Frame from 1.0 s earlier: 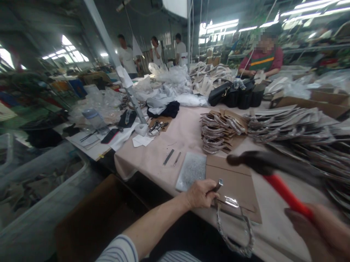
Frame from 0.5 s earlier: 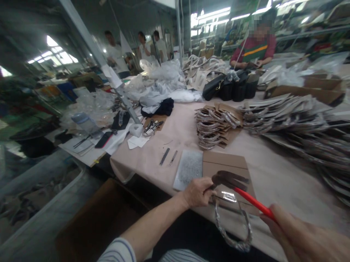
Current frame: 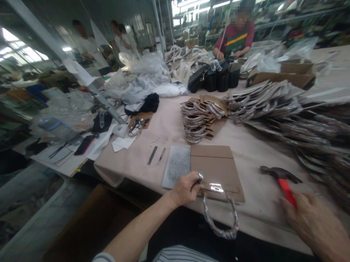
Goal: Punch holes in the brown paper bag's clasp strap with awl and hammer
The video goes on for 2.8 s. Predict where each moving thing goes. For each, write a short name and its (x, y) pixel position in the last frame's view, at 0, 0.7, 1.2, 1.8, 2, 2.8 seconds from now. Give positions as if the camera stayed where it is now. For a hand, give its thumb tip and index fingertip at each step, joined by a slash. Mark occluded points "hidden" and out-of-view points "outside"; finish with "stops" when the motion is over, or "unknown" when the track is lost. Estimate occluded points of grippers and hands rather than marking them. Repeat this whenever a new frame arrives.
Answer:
claw hammer with red and black handle: (288, 192) (292, 200) stops
metal awl punch with white grip: (198, 180) (196, 171) (225, 169) (218, 166) stops
brown bag with clasp and wrapped handle: (215, 175) (217, 174) (224, 173) (221, 172) (220, 171) (219, 169)
left hand: (201, 185)/(203, 183) (203, 173)/(204, 173) (234, 175)/(234, 174) (227, 170)/(229, 173) (230, 173)/(231, 175) (228, 174)/(231, 174)
right hand: (282, 192)/(285, 197) (234, 190)/(241, 193) (240, 195)/(234, 190) (237, 192)/(231, 181) (236, 190)/(231, 181) (234, 187)/(227, 180)

